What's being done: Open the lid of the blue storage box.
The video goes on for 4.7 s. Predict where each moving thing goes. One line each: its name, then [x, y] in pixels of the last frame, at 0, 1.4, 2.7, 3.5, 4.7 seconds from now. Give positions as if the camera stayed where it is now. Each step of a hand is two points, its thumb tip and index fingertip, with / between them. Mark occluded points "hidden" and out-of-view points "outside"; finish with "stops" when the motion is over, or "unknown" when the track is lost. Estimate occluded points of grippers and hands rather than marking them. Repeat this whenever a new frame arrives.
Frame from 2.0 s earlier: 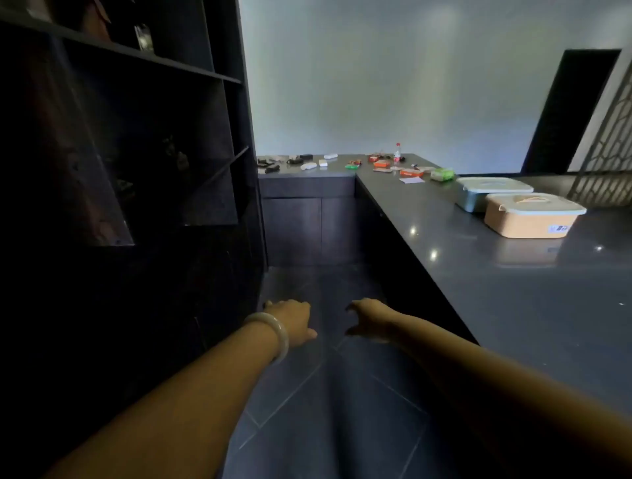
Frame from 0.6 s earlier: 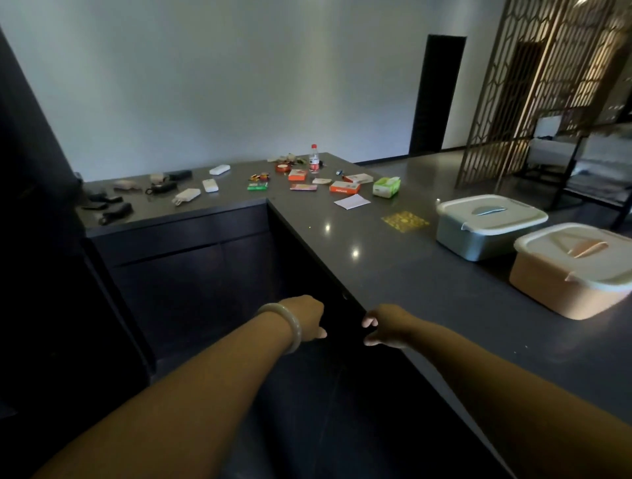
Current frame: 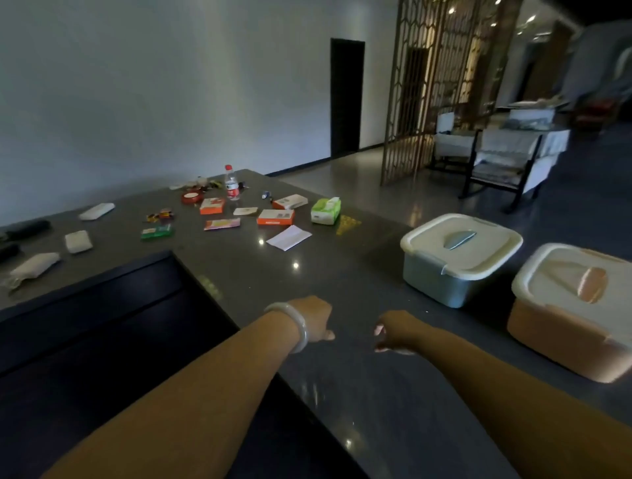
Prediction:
blue storage box: [451, 277] [437, 273] [327, 284] [257, 284] [248, 266]
white lid with blue handle: [461, 242] [457, 245] [349, 262] [284, 266] [284, 266]
left hand: [333, 333]/[322, 315] [421, 222]/[415, 223] [321, 234]/[314, 245] [257, 237]/[252, 247] [259, 255]/[273, 243]
right hand: [374, 347]/[376, 333] [484, 247]/[506, 248] [372, 255]/[394, 257] [300, 259]/[321, 260] [224, 288]/[228, 275]

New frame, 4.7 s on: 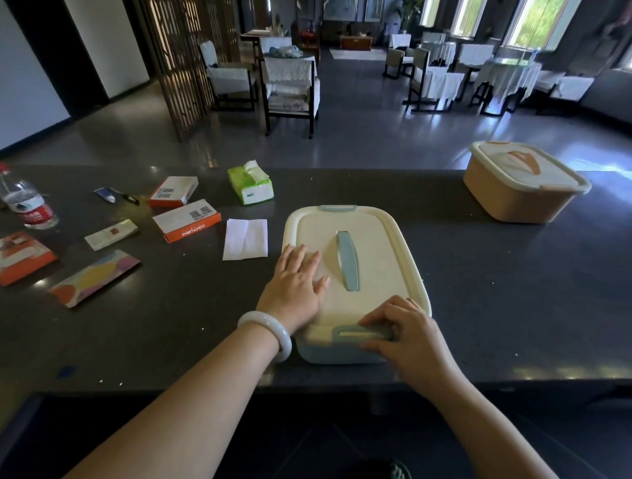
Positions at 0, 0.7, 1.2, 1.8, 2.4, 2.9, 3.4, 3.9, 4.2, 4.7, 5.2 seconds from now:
white lid with blue handle: [350, 269] [350, 269] [350, 269] [350, 269] [350, 269] [350, 269] [351, 270] [430, 236] [493, 257] [462, 301] [459, 303]
left hand: [325, 274]/[316, 247] [331, 237]/[322, 216] [334, 239]/[324, 215] [333, 240]/[324, 215] [334, 240]/[322, 218] [318, 232]/[302, 206] [316, 260]/[289, 230] [408, 223]/[374, 189] [483, 248]/[447, 211] [456, 298]/[424, 266] [453, 300]/[425, 272]
right hand: [360, 349]/[361, 327] [366, 247]/[368, 235] [330, 210]/[334, 209] [336, 200]/[338, 214] [338, 213]/[347, 194] [382, 258]/[409, 240] [387, 262]/[403, 244] [475, 231]/[488, 211] [539, 252]/[549, 235] [505, 300]/[517, 278] [507, 294]/[522, 274]

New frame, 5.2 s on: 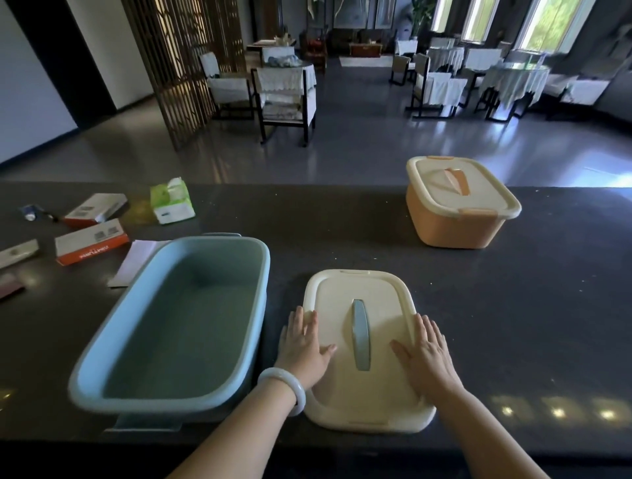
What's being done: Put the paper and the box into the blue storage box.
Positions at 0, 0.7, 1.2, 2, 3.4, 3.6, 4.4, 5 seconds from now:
white lid with blue handle: [362, 339] [377, 334] stops
white sheet of paper: [135, 263] [135, 263] [135, 263] [127, 259] [144, 255] [142, 231] [212, 290] [218, 305]
white and orange box with QR codes: [92, 241] [92, 241] [92, 241] [92, 241] [93, 242] [92, 236] [162, 237] [171, 242]
left hand: [333, 340]/[313, 306] [216, 296]/[208, 267] [73, 302]/[74, 274] [49, 282]/[54, 263] [89, 261]/[90, 227] [88, 257]/[85, 220] [163, 265]/[155, 212] [167, 269]/[166, 221]
right hand: [396, 336]/[422, 311] [253, 279]/[266, 245] [104, 288]/[127, 251] [95, 264]/[125, 247] [151, 240]/[148, 238] [150, 216]/[144, 216] [221, 267]/[218, 264] [227, 290]/[222, 282]

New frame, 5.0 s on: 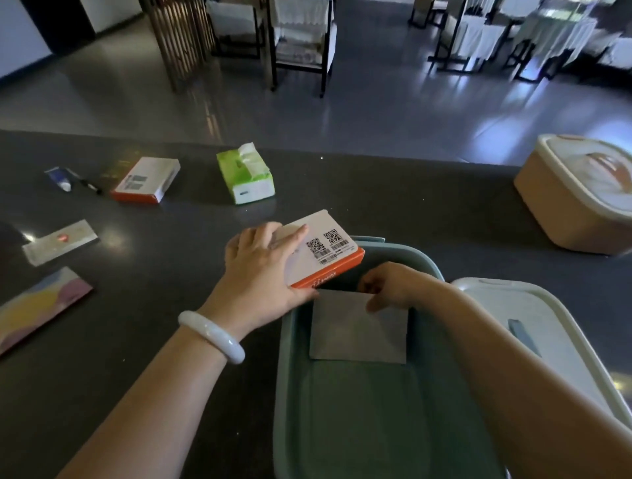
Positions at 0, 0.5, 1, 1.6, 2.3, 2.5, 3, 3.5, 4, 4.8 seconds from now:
white sheet of paper: [359, 327] [362, 330] [364, 328] [361, 331] [374, 348] stops
white and orange box with QR codes: [314, 251] [318, 248] [319, 248] [319, 249] [326, 247] [366, 261] [380, 321] [376, 324] stops
left hand: [318, 291]/[304, 221] [320, 292]/[311, 220] [322, 292]/[312, 219] [321, 290]/[313, 217] [332, 288]/[322, 213] [362, 311]/[361, 225] [359, 348]/[372, 272] [356, 361]/[366, 287] stops
right hand: [368, 308]/[359, 297] [369, 306]/[355, 291] [374, 303]/[355, 283] [381, 343]/[352, 324] [393, 288]/[380, 275] [431, 261]/[428, 241] [412, 270]/[416, 246] stops

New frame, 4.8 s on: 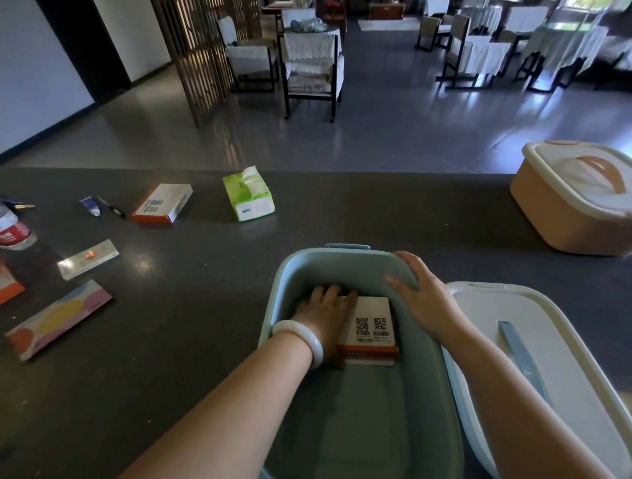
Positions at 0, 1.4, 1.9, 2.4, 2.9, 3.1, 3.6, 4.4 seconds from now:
white and orange box with QR codes: [359, 325] [346, 341] stops
white and orange box with QR codes: [163, 202] [163, 202] [163, 202] [163, 202] [158, 200] [169, 205] [179, 211] [143, 273]
left hand: [344, 363]/[356, 289] [124, 311]/[116, 285] [59, 289]/[63, 269] [149, 267]/[145, 237] [170, 273]/[161, 240] [170, 273]/[161, 240] [168, 272]/[159, 239] [31, 262]/[6, 243]
right hand: [388, 276]/[394, 253] [160, 273]/[165, 240] [104, 258]/[122, 234] [144, 234]/[171, 219] [144, 205]/[165, 189] [161, 213]/[176, 193] [154, 223]/[198, 194] [118, 288]/[160, 246]

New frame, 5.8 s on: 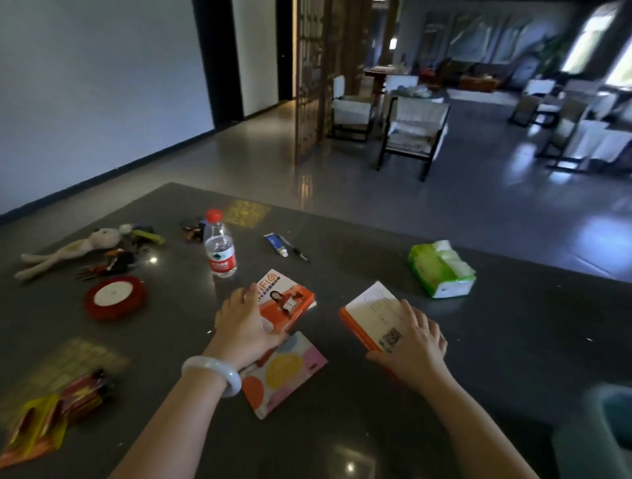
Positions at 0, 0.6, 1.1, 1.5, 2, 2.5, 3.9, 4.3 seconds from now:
white and orange box with QR codes: [380, 321] outside outside outside outside outside outside outside
orange WiFi box with woman's picture: [276, 303] [518, 357] [629, 400] [613, 387] [616, 392] [619, 391] outside outside
left hand: [291, 335]/[255, 279] [529, 411]/[498, 304] outside/[593, 342] outside/[580, 339] outside/[587, 352] outside/[588, 351] outside outside
right hand: [366, 349]/[408, 294] outside outside outside outside outside outside outside

